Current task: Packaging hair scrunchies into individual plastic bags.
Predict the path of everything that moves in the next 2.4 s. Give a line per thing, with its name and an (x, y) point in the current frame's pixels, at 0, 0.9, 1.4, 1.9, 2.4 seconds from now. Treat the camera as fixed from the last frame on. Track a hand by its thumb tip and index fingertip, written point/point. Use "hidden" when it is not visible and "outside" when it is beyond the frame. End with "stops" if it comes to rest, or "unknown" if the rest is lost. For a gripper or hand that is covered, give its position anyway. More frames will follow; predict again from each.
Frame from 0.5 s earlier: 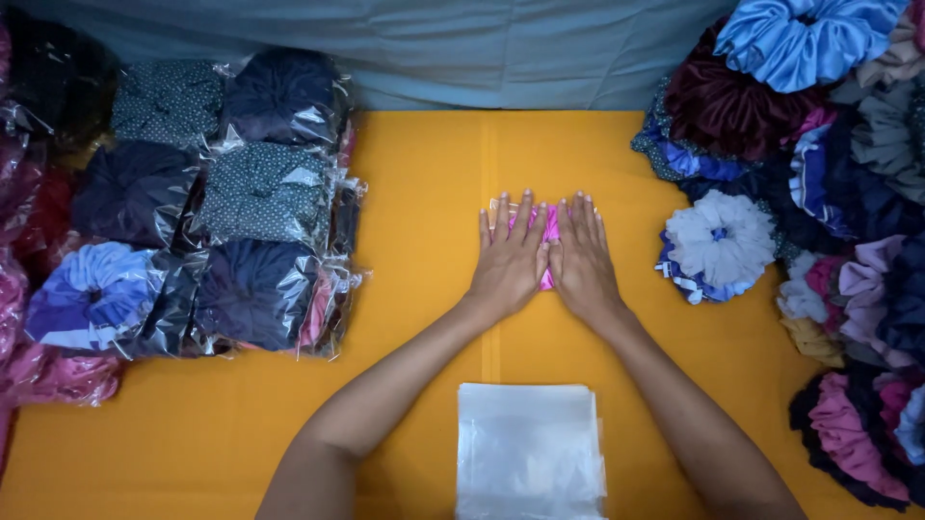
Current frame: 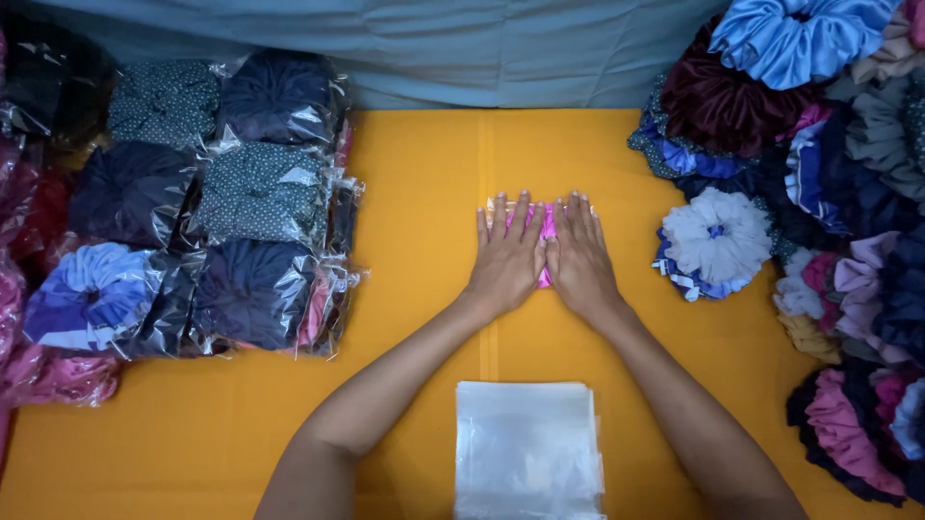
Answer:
pink scrunchie in clear plastic bag: (536, 241) (541, 247) (539, 247) (539, 247) (505, 250)
left hand: (541, 244)/(541, 208) (539, 253)/(517, 212) (496, 201)/(489, 199) (505, 203)/(498, 196) (473, 243)/(465, 218)
right hand: (553, 241)/(558, 203) (563, 244)/(561, 203) (563, 254)/(575, 216) (563, 250)/(579, 207) (532, 251)/(544, 203)

